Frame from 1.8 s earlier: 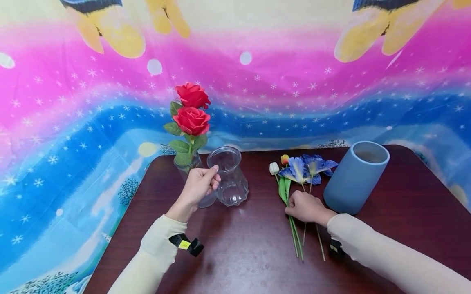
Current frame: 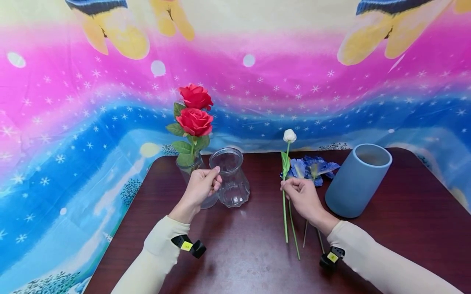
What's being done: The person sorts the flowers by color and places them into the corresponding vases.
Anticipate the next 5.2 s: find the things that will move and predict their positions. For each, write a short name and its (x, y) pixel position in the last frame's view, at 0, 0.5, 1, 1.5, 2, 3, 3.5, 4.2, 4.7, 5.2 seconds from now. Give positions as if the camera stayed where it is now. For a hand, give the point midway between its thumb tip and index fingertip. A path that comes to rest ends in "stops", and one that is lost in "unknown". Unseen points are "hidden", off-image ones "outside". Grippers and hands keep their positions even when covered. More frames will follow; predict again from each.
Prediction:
white tulip: (285, 174) (301, 160) (313, 158) (323, 159) (330, 152) (319, 137) (304, 130) (288, 127) (281, 127) (270, 129)
right hand: (284, 187) (288, 176) (291, 172) (297, 167) (301, 157) (285, 141) (274, 137) (260, 137) (255, 139) (248, 144)

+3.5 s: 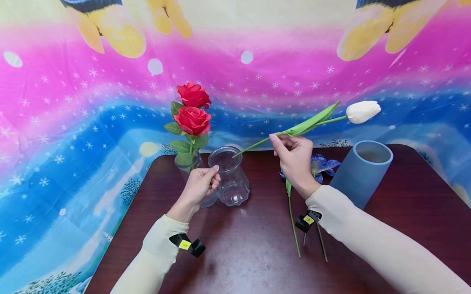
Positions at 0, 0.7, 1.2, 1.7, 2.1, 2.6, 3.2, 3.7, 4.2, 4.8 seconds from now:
white tulip: (303, 128) (287, 125) (280, 125) (269, 127) (257, 129) (243, 133) (227, 147) (226, 151) stops
right hand: (273, 135) (259, 135) (254, 137) (247, 142) (239, 145) (232, 151) (227, 157) (235, 150) (261, 158) (285, 197)

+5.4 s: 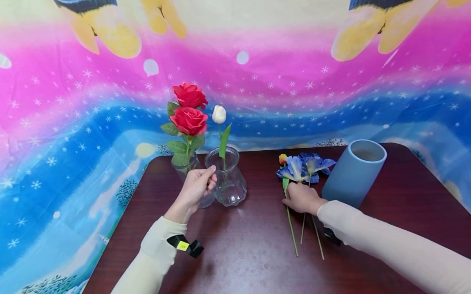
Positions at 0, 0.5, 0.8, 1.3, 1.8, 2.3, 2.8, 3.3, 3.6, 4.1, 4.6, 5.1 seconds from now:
yellow-orange tulip: (286, 194) (287, 194) (283, 188) (277, 185) (277, 180) (278, 177) (284, 168) (291, 158) (299, 150) (312, 138) (316, 128) (311, 120)
right hand: (290, 204) (292, 202) (289, 198) (283, 197) (280, 194) (278, 191) (280, 183) (285, 174) (289, 166) (294, 151) (294, 140) (287, 132)

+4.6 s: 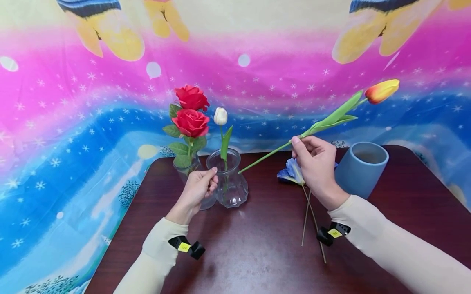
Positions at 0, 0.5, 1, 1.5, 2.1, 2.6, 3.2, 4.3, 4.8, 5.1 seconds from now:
yellow-orange tulip: (316, 129) (312, 120) (299, 118) (284, 121) (267, 126) (252, 134) (239, 142) (232, 147) (231, 149) (231, 152)
right hand: (295, 142) (288, 133) (275, 132) (262, 135) (249, 143) (240, 150) (233, 157) (228, 163) stops

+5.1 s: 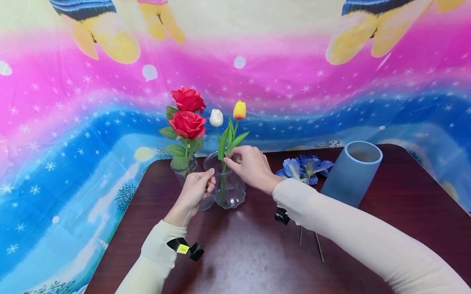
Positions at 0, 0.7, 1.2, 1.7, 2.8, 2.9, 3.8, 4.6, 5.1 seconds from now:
left hand: (215, 177) (215, 177) (215, 178) (214, 178) (216, 179) (216, 179) (230, 185) (243, 186) (250, 185)
right hand: (227, 161) (232, 159) (248, 163) (263, 169) (283, 177) (283, 177) (295, 164) (324, 138) (352, 130)

